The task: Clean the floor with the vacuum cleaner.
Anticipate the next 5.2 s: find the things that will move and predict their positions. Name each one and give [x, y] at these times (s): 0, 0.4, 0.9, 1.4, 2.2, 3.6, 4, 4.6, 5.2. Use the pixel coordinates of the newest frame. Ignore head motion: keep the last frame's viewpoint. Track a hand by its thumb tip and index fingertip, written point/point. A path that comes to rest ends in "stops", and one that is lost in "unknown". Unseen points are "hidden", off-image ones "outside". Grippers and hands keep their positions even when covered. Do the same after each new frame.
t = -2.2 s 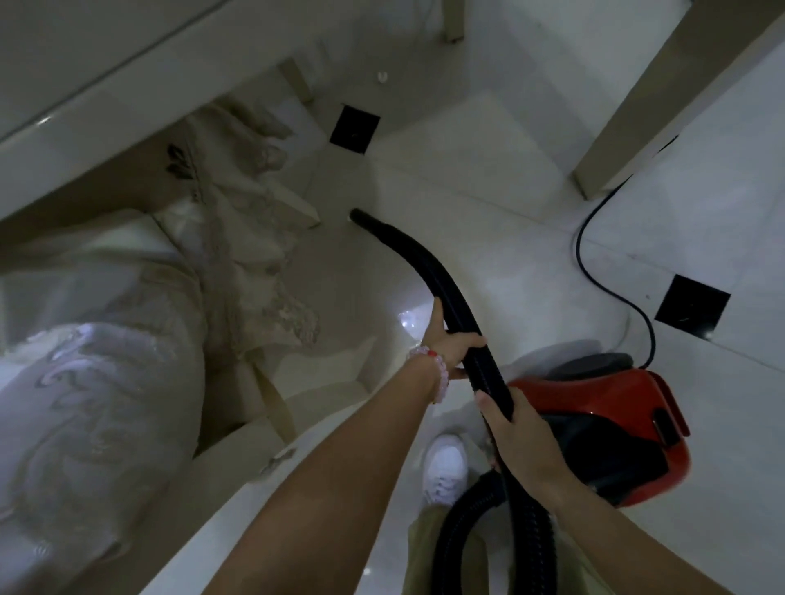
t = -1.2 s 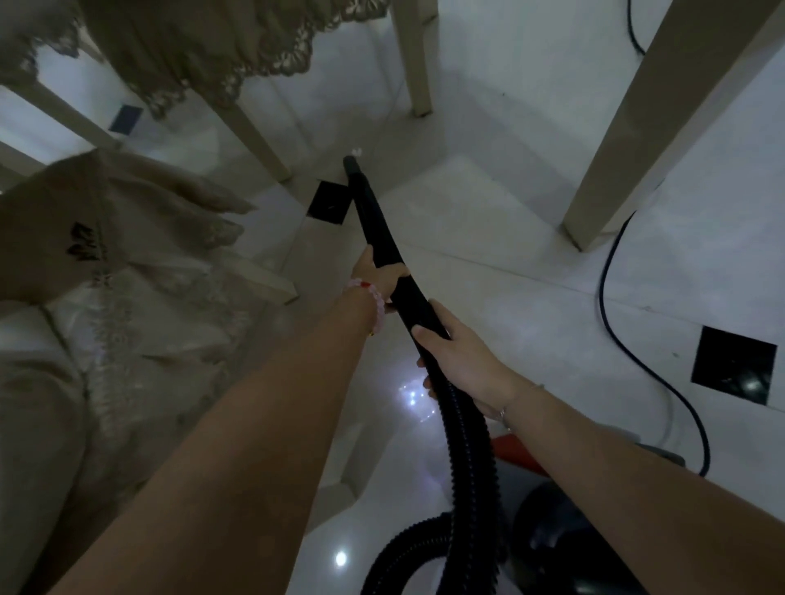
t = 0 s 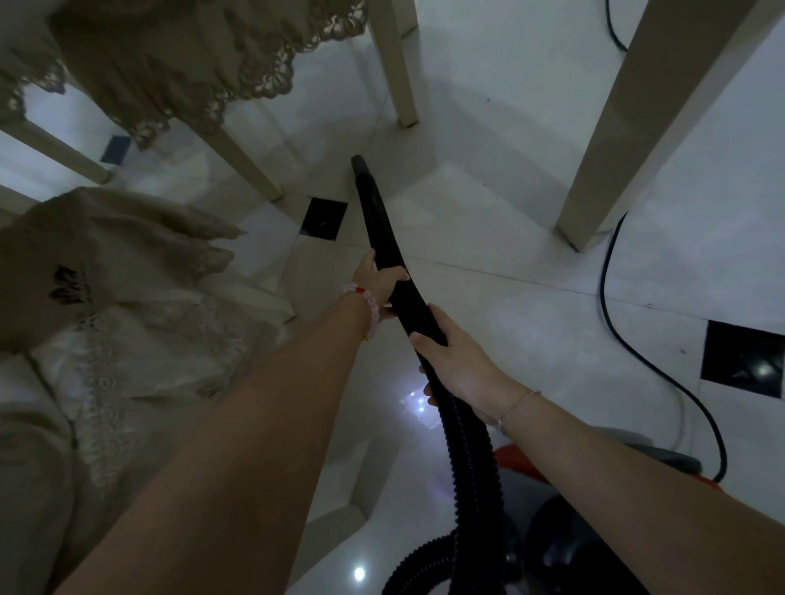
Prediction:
black ribbed vacuum hose: [456, 411] [479, 439] [529, 571] outside outside outside outside outside outside
left hand: [408, 278]/[383, 253] [442, 320]/[409, 290] [517, 457]/[466, 391] [597, 491]/[533, 403] [520, 543]/[497, 481] unknown
right hand: [411, 329]/[407, 299] [443, 373]/[433, 353] [512, 581]/[518, 503] outside/[618, 557] outside outside outside outside outside

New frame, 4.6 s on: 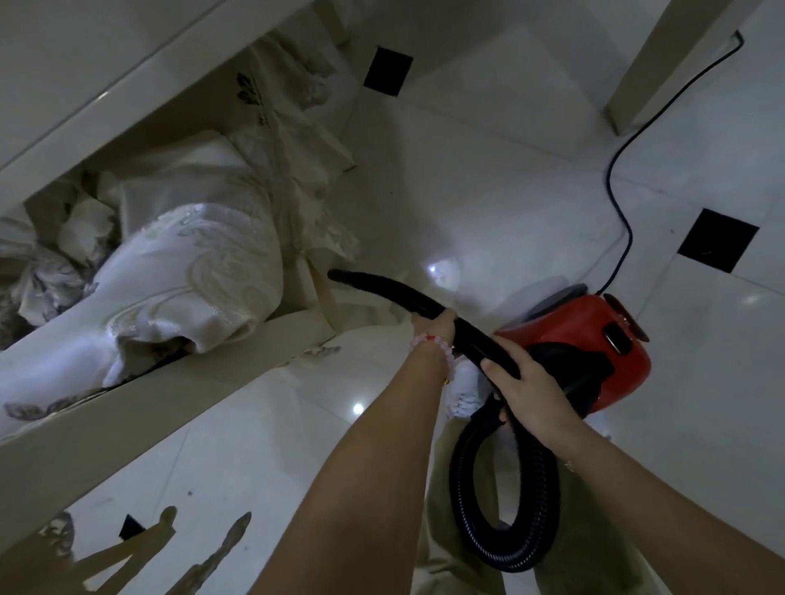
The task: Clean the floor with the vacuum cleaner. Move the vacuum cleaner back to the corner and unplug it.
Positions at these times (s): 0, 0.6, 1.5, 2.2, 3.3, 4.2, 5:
black ribbed vacuum hose: [503, 366] [607, 395] [716, 439] [745, 468] hidden hidden hidden
left hand: [457, 315]/[437, 309] [637, 291]/[600, 241] [628, 386]/[632, 336] [598, 387]/[573, 370] unknown
right hand: [486, 356]/[485, 334] [595, 344]/[583, 349] [743, 388]/[735, 395] [769, 415]/[752, 424] unknown

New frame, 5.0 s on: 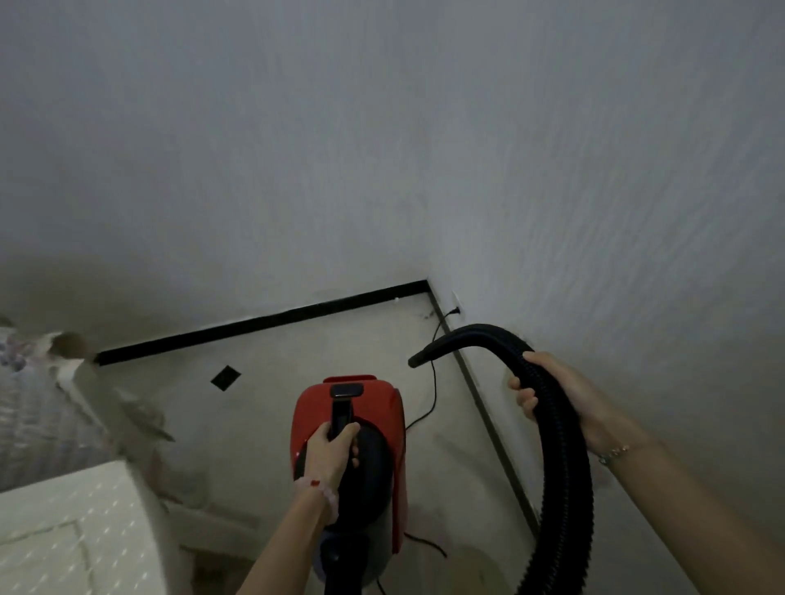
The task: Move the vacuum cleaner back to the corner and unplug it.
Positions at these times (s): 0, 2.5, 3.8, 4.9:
red vacuum cleaner: [351, 464] [389, 302] stops
black ribbed vacuum hose: [559, 429] [398, 264] [378, 282] [385, 310]
left hand: [356, 422]/[356, 429] [387, 283]/[387, 282] [378, 275]/[381, 275] [381, 307]/[384, 306]
right hand: [514, 350]/[502, 363] [395, 258]/[406, 251] [384, 267]/[391, 272] [428, 314]/[435, 320]

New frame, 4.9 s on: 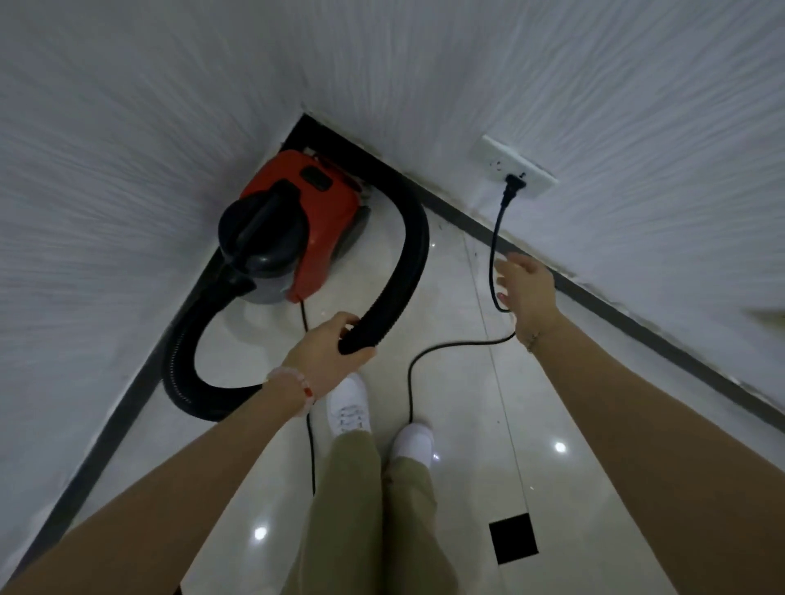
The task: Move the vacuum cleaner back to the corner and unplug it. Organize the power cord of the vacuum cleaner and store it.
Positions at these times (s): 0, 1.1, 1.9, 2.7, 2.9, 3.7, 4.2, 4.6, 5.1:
black ribbed vacuum hose: [374, 325] [368, 336] [284, 373] stops
black power cord: [423, 353] [430, 344] [378, 503] [379, 363] [351, 365] [346, 383] [354, 394] [338, 402] [353, 414]
left hand: [376, 345]/[365, 322] [361, 368]/[350, 339] [351, 457]/[390, 432] [307, 352]/[323, 352] [330, 382]/[329, 382] [339, 350]/[328, 368] [317, 367]/[304, 383] [330, 413]/[332, 410] [355, 423]/[356, 425]
right hand: [493, 262]/[500, 256] [488, 247]/[492, 240] [387, 467]/[365, 476] [428, 403]/[417, 402] [397, 394]/[384, 392] [346, 446]/[335, 444] [365, 420]/[361, 417] [340, 422]/[348, 400] [322, 444]/[326, 429]

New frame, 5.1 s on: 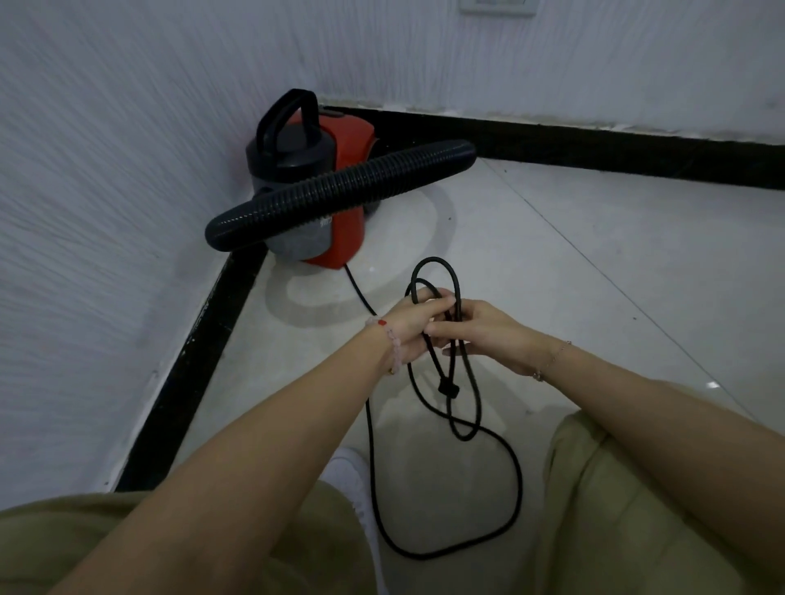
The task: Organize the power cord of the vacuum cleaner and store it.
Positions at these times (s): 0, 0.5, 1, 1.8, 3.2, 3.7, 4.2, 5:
black power cord: [448, 356] [499, 327] [549, 317] [578, 288] [534, 313] [600, 309] [593, 317] [523, 307]
left hand: [456, 300]/[458, 301] [487, 280]/[491, 297] [470, 296]/[480, 304] [523, 290]/[515, 288] [495, 275]/[505, 262] [469, 299]/[457, 241] [484, 276]/[475, 235] [493, 298]/[510, 287]
right hand: [424, 328]/[421, 323] [466, 302]/[467, 307] [504, 274]/[541, 286] [544, 237]/[569, 258] [505, 295]/[502, 288] [568, 291]/[566, 293] [557, 306]/[548, 304] [504, 258]/[503, 276]

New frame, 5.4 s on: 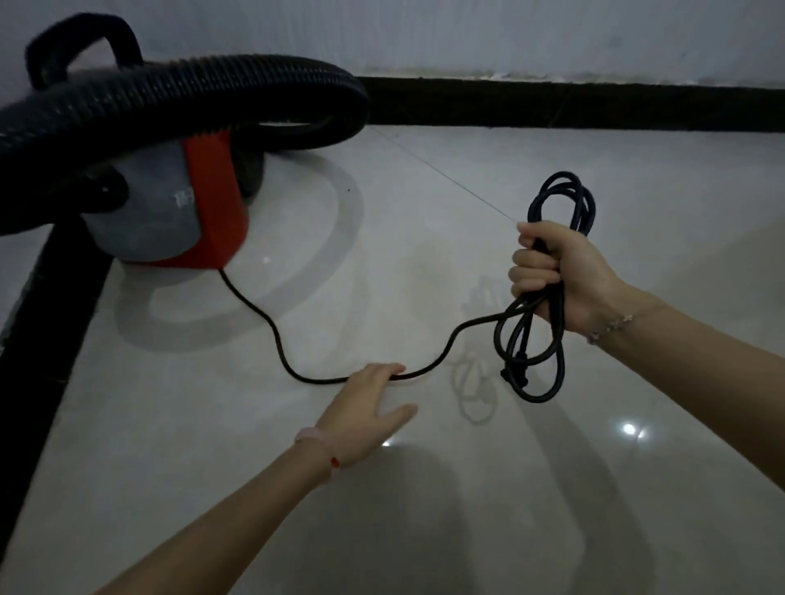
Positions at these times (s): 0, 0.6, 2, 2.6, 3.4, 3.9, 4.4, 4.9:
black power cord: [548, 288] [463, 336] [376, 397] [406, 358] [379, 327] [389, 316] [315, 329] [249, 303]
left hand: [416, 398]/[406, 362] [335, 313]/[334, 323] [283, 376]/[309, 339] [263, 290]/[272, 292] [264, 314]/[250, 300] [257, 316]/[256, 303] [231, 302]/[251, 279] [265, 303]/[255, 284]
right hand: [515, 228]/[539, 245] [403, 317]/[406, 308] [307, 369]/[310, 364] [346, 353]/[359, 342] [337, 305]/[343, 307] [342, 287]/[353, 293] [268, 327]/[258, 322] [225, 273]/[235, 263]

